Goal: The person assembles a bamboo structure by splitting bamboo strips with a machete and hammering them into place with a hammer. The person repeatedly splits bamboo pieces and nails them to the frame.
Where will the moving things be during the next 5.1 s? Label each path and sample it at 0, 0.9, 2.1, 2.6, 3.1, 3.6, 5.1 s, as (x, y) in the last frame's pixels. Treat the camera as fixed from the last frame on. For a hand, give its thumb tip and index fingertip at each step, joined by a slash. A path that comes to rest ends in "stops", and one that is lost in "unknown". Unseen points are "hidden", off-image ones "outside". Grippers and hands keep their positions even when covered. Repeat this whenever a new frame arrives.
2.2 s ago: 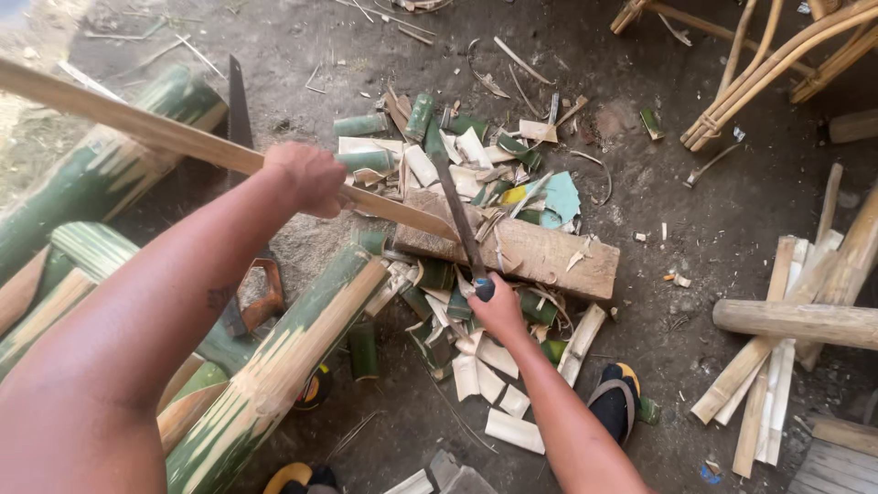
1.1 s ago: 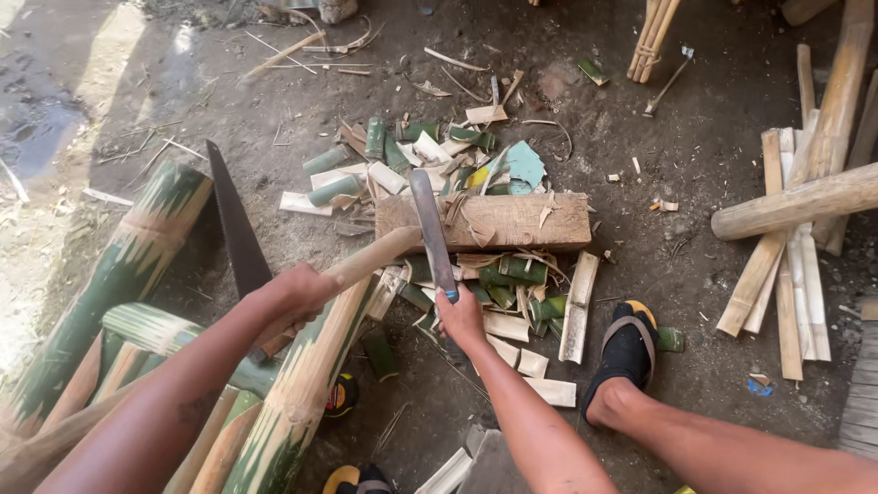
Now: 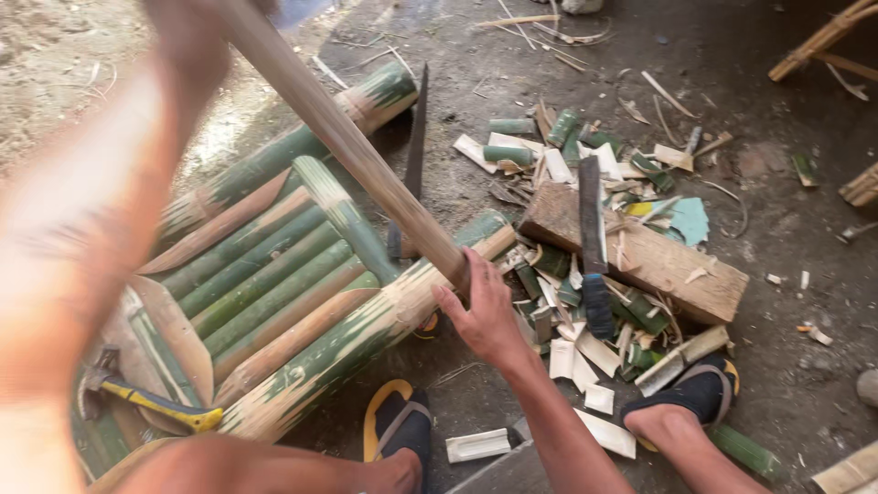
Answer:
machete with dark handle: (593, 247) (593, 247) (593, 247) (593, 247) (593, 247) (589, 245) (581, 215)
pointed pale bamboo strip: (336, 137) (398, 308) (368, 279) (371, 279) (364, 269) (571, 135) (634, 190)
left hand: outside (354, 279)/(353, 232) (353, 281)/(352, 235) (376, 308)/(386, 264) (381, 314)/(373, 272) (485, 183)/(445, 218) (545, 288)/(528, 293)
right hand: (442, 290)/(472, 250) (495, 446)/(511, 418) (423, 369)/(430, 338) (424, 365)/(434, 336) (436, 362)/(439, 324) (572, 311)/(611, 302) (570, 278)/(586, 267)

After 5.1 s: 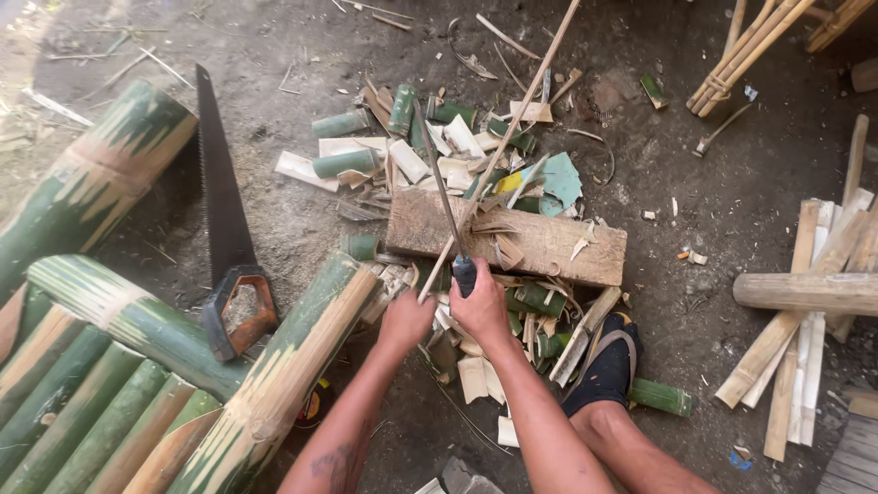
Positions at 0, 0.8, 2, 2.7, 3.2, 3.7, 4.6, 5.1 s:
machete with dark handle: (446, 206) (451, 198) (448, 213) (465, 207) (460, 214) (512, 239) (476, 201) (476, 190)
pointed pale bamboo strip: (494, 158) (485, 159) (479, 179) (490, 165) (431, 291) (407, 303) (440, 267) (442, 267)
left hand: (434, 295)/(420, 301) (429, 321)/(426, 319) (428, 328)/(421, 326) (432, 318)/(424, 315) (434, 319)/(421, 314) (418, 314)/(402, 271) (440, 300)/(422, 304) (447, 299)/(428, 315)
right hand: (453, 281)/(467, 262) (467, 273)/(477, 257) (461, 283)/(470, 269) (468, 283)/(475, 282) (464, 280)/(468, 277) (488, 297)/(494, 292) (465, 297)/(482, 291) (468, 291)/(480, 289)

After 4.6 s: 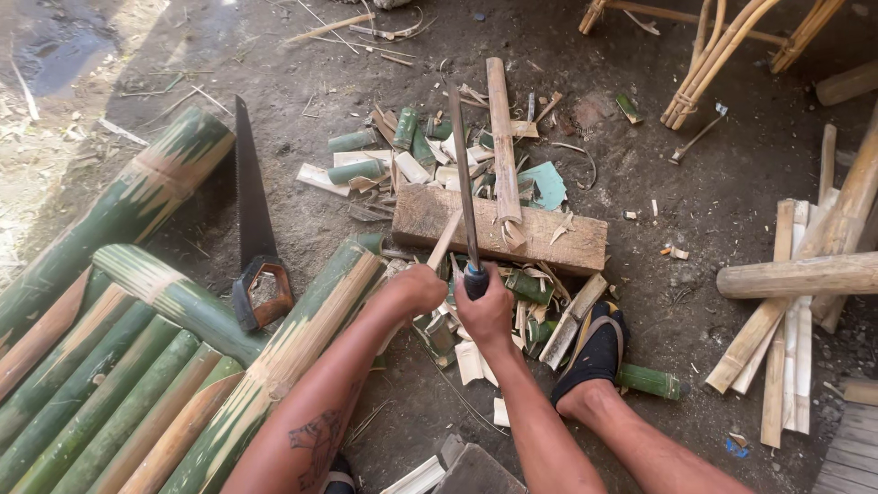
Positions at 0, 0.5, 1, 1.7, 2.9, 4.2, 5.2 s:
machete with dark handle: (466, 199) (465, 189) (468, 196) (454, 210) (463, 213) (465, 238) (429, 239)
pointed pale bamboo strip: (436, 258) (437, 255) (435, 267) (434, 273) (433, 296) (407, 312) (352, 238)
left hand: (436, 286)/(421, 293) (442, 282)/(426, 298) (442, 300)/(416, 287) (439, 315)/(415, 294) (432, 332)/(418, 317) (411, 327)/(396, 316) (356, 235)/(340, 249)
right hand: (458, 281)/(473, 277) (461, 278)/(473, 278) (464, 286)/(473, 281) (455, 277)/(464, 265) (463, 282)/(473, 274) (461, 298)/(468, 290) (460, 295)/(468, 300)

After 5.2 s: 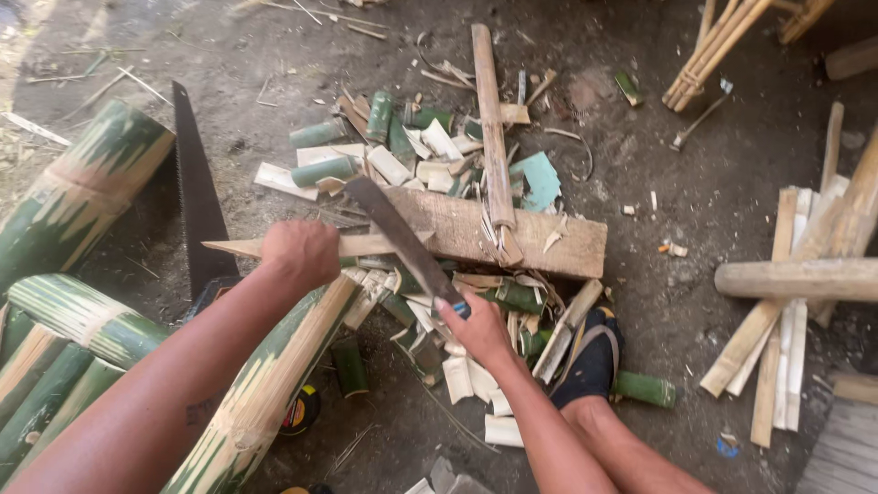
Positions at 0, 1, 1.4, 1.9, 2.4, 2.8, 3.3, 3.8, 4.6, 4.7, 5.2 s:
machete with dark handle: (409, 247) (442, 260) (442, 260) (442, 260) (442, 260) (442, 260) (442, 260) (453, 246) (418, 234) (420, 240) (423, 300)
pointed pale bamboo strip: (322, 247) (131, 364) (126, 356) (126, 354) (133, 354) (130, 354) (105, 352) (212, 317) (386, 258) (391, 259) (389, 272)
left hand: (326, 243)/(309, 260) (110, 327)/(27, 340) (93, 309)/(22, 307) (80, 309)/(22, 306) (83, 307)/(24, 306) (79, 305)/(27, 301) (147, 358)/(109, 370) (203, 379)/(179, 360) (337, 239)/(323, 272) (339, 235)/(328, 268) (327, 273)/(323, 286)
right hand: (446, 304)/(454, 307) (213, 389)/(195, 377) (204, 408)/(190, 373) (203, 400)/(200, 376) (219, 396)/(211, 386) (217, 405)/(207, 384) (204, 403)/(195, 382) (457, 314)/(494, 286) (427, 324)/(441, 296) (423, 323)/(438, 302) (423, 337)/(431, 315)

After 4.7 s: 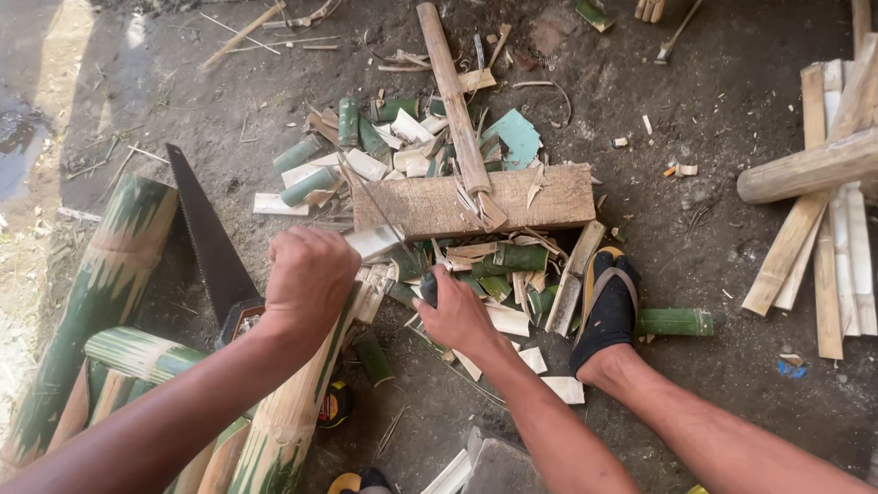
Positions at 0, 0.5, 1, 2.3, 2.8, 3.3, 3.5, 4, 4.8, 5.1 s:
machete with dark handle: (388, 224) (394, 277) (386, 230) (430, 263) (317, 240) (345, 221) (366, 244) (368, 201) (367, 271) (367, 271)
pointed pale bamboo strip: (359, 247) (361, 261) (357, 263) (319, 272) (334, 273) (327, 271) (336, 268) (328, 268) (154, 330) (182, 364)
left hand: (304, 237)/(301, 268) (303, 273)/(302, 285) (309, 268)/(307, 281) (284, 291)/(278, 292) (323, 309)/(290, 292) (330, 306)/(296, 300) (336, 302)/(303, 294) (325, 301)/(292, 296) (173, 388)/(208, 377) (209, 378)/(252, 385)
right hand: (420, 301)/(433, 280) (416, 314)/(420, 292) (425, 302)/(431, 272) (428, 291)/(433, 272) (394, 316)/(398, 290) (396, 301)/(405, 282) (401, 292)/(408, 255) (418, 288)/(423, 272) (360, 316)/(366, 303) (292, 386)/(293, 373)

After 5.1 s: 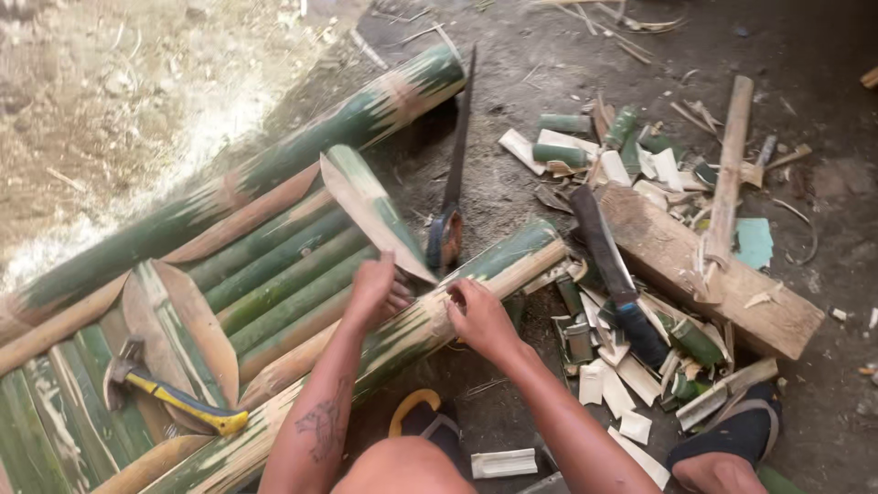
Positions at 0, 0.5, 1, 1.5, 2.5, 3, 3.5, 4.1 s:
yellow and black claw hammer: (167, 394) (167, 394) (167, 394) (155, 394) outside outside (240, 493) (410, 201)
left hand: (389, 246)/(404, 275) (370, 199)/(321, 177) (334, 215)/(307, 199) (207, 397)/(212, 385) outside outside outside (349, 174)/(344, 165)
right hand: (450, 304)/(453, 293) (420, 290)/(410, 271) (428, 269)/(423, 253) (296, 398)/(291, 386) outside outside (313, 488)/(303, 476) (424, 244)/(428, 245)

